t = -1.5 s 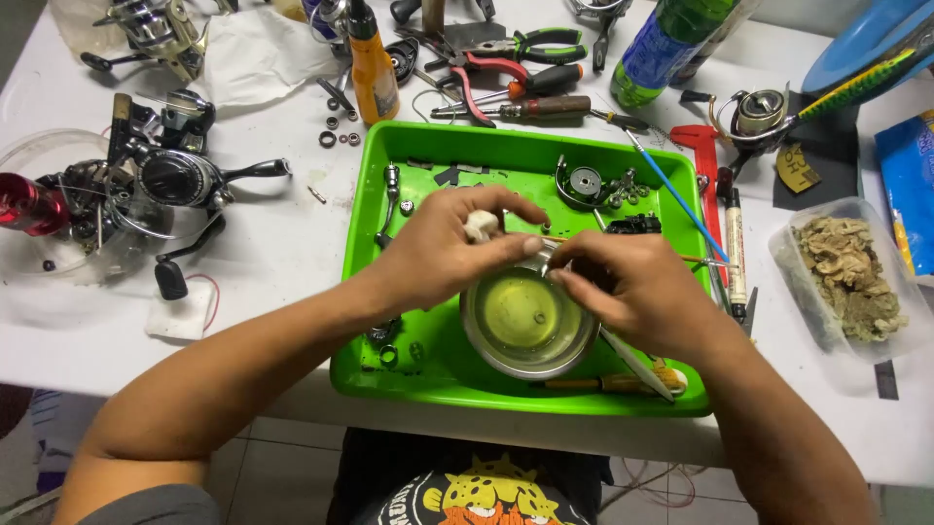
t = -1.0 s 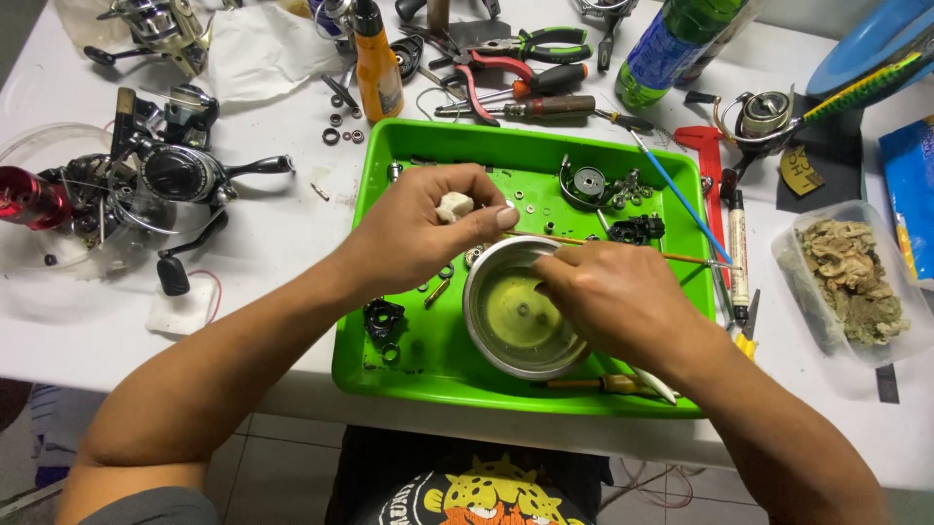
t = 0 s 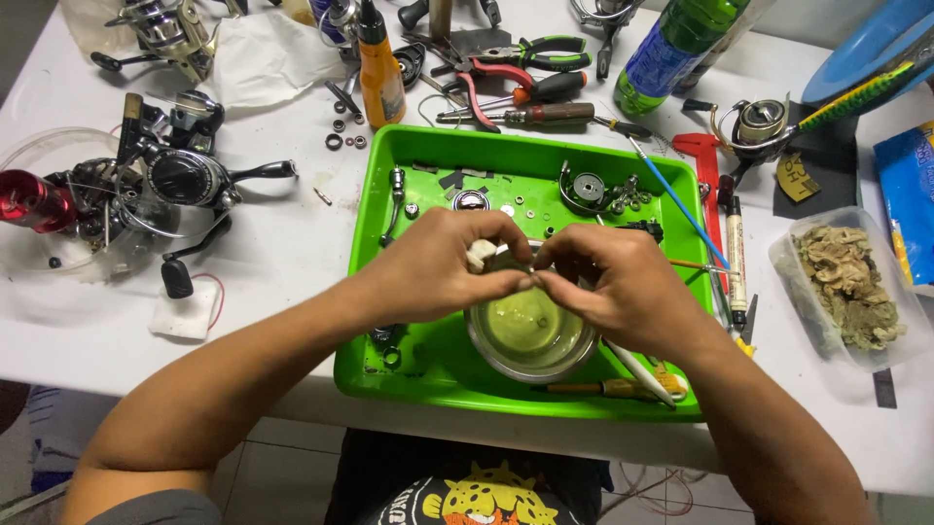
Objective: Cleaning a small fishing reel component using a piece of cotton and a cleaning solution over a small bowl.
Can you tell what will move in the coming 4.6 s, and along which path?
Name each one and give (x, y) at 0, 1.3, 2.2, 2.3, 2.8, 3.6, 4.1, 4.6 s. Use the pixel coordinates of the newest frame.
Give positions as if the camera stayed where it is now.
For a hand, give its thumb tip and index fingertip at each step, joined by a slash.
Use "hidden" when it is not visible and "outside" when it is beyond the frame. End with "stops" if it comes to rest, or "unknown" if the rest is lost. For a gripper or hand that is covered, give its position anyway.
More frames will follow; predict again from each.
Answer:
white cotton wad: (480, 254) (502, 229) stops
small metal ball bearing: (531, 270) (538, 251) stops
left hand: (531, 283)/(530, 259) (536, 249)/(532, 252) stops
right hand: (540, 283)/(540, 268) (585, 298)/(582, 222) (611, 349)/(590, 237) (647, 343)/(615, 234) (643, 346)/(603, 225) (699, 324)/(622, 234) (648, 326)/(599, 244) (648, 326)/(600, 243)

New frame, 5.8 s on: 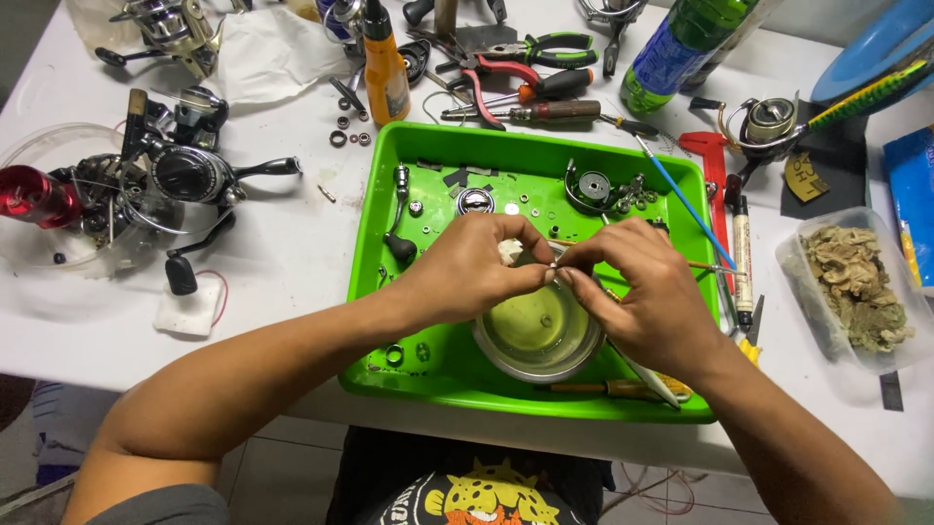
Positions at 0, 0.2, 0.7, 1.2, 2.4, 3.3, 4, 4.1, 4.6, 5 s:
white cotton wad: (509, 251) (496, 238) (470, 224) (471, 225) (499, 260) (491, 229) (503, 231) (503, 233) (505, 243) (510, 223)
small metal ball bearing: (555, 267) (543, 271) (526, 299) hidden (539, 286) (524, 251) (537, 252) (537, 254) (542, 259) (563, 248)
left hand: (551, 270)/(548, 258) (541, 266)/(540, 244) (513, 228)/(488, 244) (513, 231)/(486, 250) (531, 288)/(528, 287) (523, 248)/(521, 247) (531, 248)/(534, 249) (531, 251)/(532, 251) (547, 267)/(544, 258) (500, 257)/(532, 204)
right hand: (568, 274)/(562, 260) (559, 284)/(560, 273) (533, 293)/(545, 289) (532, 306)/(537, 294) (543, 279)/(560, 275) (579, 318)/(599, 231) (624, 297)/(598, 248) (593, 289)/(586, 253) (550, 266)/(545, 251) (573, 254)/(571, 240)

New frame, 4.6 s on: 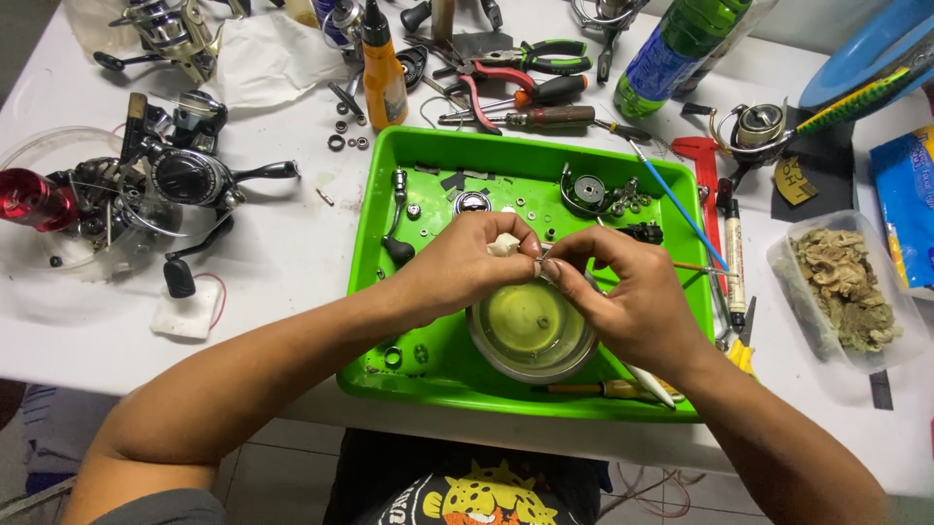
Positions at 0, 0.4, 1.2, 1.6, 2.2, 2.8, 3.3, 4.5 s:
white cotton wad: (504, 245) (508, 226) (528, 243) (550, 251) (541, 257) (552, 250) (567, 244) (553, 247)
small metal ball bearing: (540, 261) (561, 250) (547, 251) hidden hidden hidden hidden hidden
left hand: (545, 269)/(542, 260) (499, 259)/(530, 207) (534, 273)/(531, 188) (541, 271)/(542, 212) (526, 255)/(541, 243) (533, 254)/(545, 240) (529, 267)/(547, 235) (495, 290)/(533, 146)
right hand: (548, 268)/(543, 253) (571, 256)/(569, 243) (558, 251)/(560, 244) (562, 252)/(569, 241) (540, 286)/(550, 232) (550, 268)/(549, 246) (570, 254)/(565, 247) (564, 254)/(558, 229)

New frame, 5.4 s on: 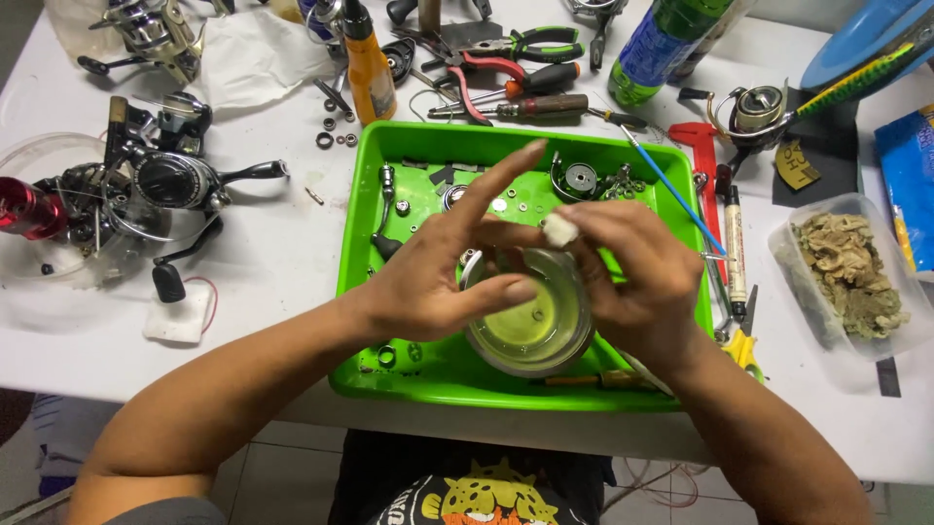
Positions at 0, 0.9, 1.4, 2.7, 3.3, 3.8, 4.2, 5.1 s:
white cotton wad: (559, 230) (553, 258) (556, 277) (559, 256) (553, 252) (536, 244) (543, 245) (527, 267)
left hand: (534, 289)/(537, 147) (534, 258)/(547, 243) (545, 293)/(550, 261) (543, 256)/(536, 239) (537, 261)/(538, 230) (534, 256)/(536, 229) (523, 246)/(529, 222) (512, 262)/(522, 227)
right hand: (568, 233)/(567, 218) (552, 270)/(533, 259) (548, 287)/(549, 281) (548, 263)/(544, 250) (549, 258)/(546, 242) (555, 248)/(555, 230) (571, 226)/(573, 209) (539, 252)/(545, 245)

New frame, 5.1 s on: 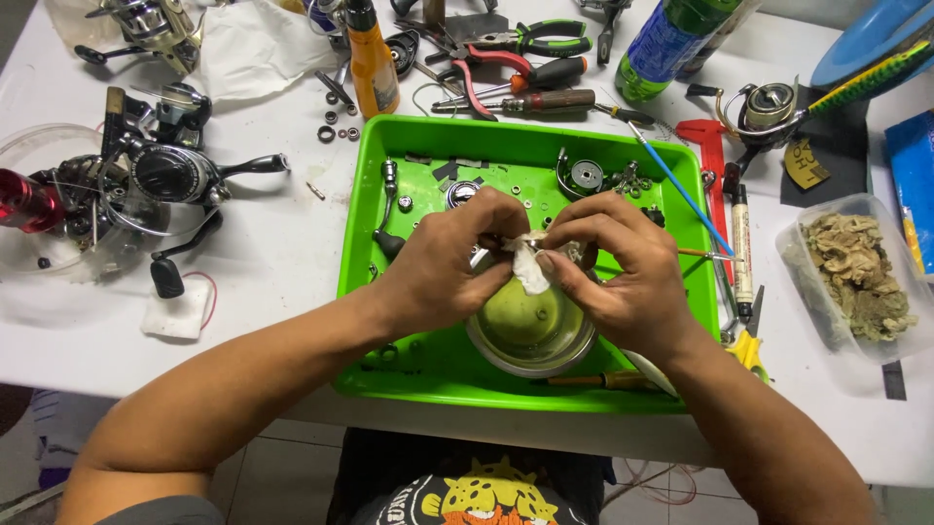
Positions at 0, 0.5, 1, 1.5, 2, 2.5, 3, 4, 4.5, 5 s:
white cotton wad: (530, 265) (532, 251) (523, 243) (483, 233) (473, 238) (485, 264) (476, 256) (476, 255) (484, 266) (475, 244)
small metal ball bearing: (534, 245) (551, 232) (560, 233) (553, 245) (549, 247) (543, 252) (533, 240) (533, 239) (537, 250) (530, 251)
left hand: (515, 261)/(525, 225) (518, 251)/(544, 215) (532, 263)/(522, 231) (491, 244)/(502, 235) (521, 246)/(508, 233) (544, 259)/(553, 234) (536, 247)/(536, 227) (530, 241)/(533, 226) (536, 252)/(547, 238) (524, 255)/(534, 200)
right hand: (542, 251)/(549, 243) (560, 236)/(563, 231) (573, 235)/(573, 232) (564, 244)/(563, 242) (553, 246)/(553, 243) (549, 247)/(544, 241) (600, 236)/(591, 215) (580, 227)/(566, 214) (542, 252)/(540, 244) (537, 254)/(535, 251)

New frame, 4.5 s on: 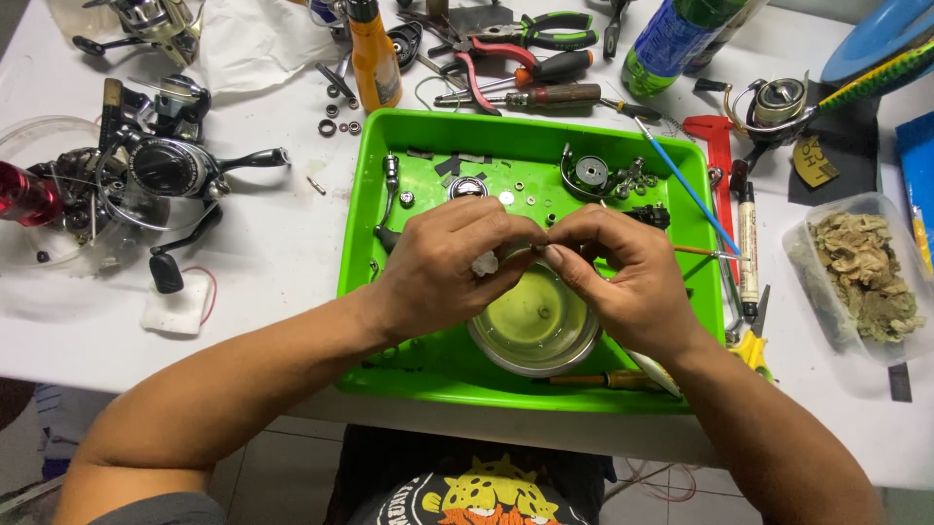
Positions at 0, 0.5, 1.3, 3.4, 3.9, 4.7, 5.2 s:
white cotton wad: (485, 264) (476, 241) (470, 222) hidden hidden (449, 268) (474, 286)
small metal ball bearing: (539, 248) (531, 249) (510, 237) (566, 264) (562, 267) (565, 285) (556, 300)
left hand: (538, 250)/(550, 236) (525, 252)/(536, 196) (492, 246)/(506, 183) unknown
right hand: (544, 250)/(542, 242) (539, 252)/(537, 248) (545, 302)/(532, 211) (564, 277)/(572, 247) (558, 282)/(567, 253) (560, 306)/(569, 272) (552, 315)/(564, 282)

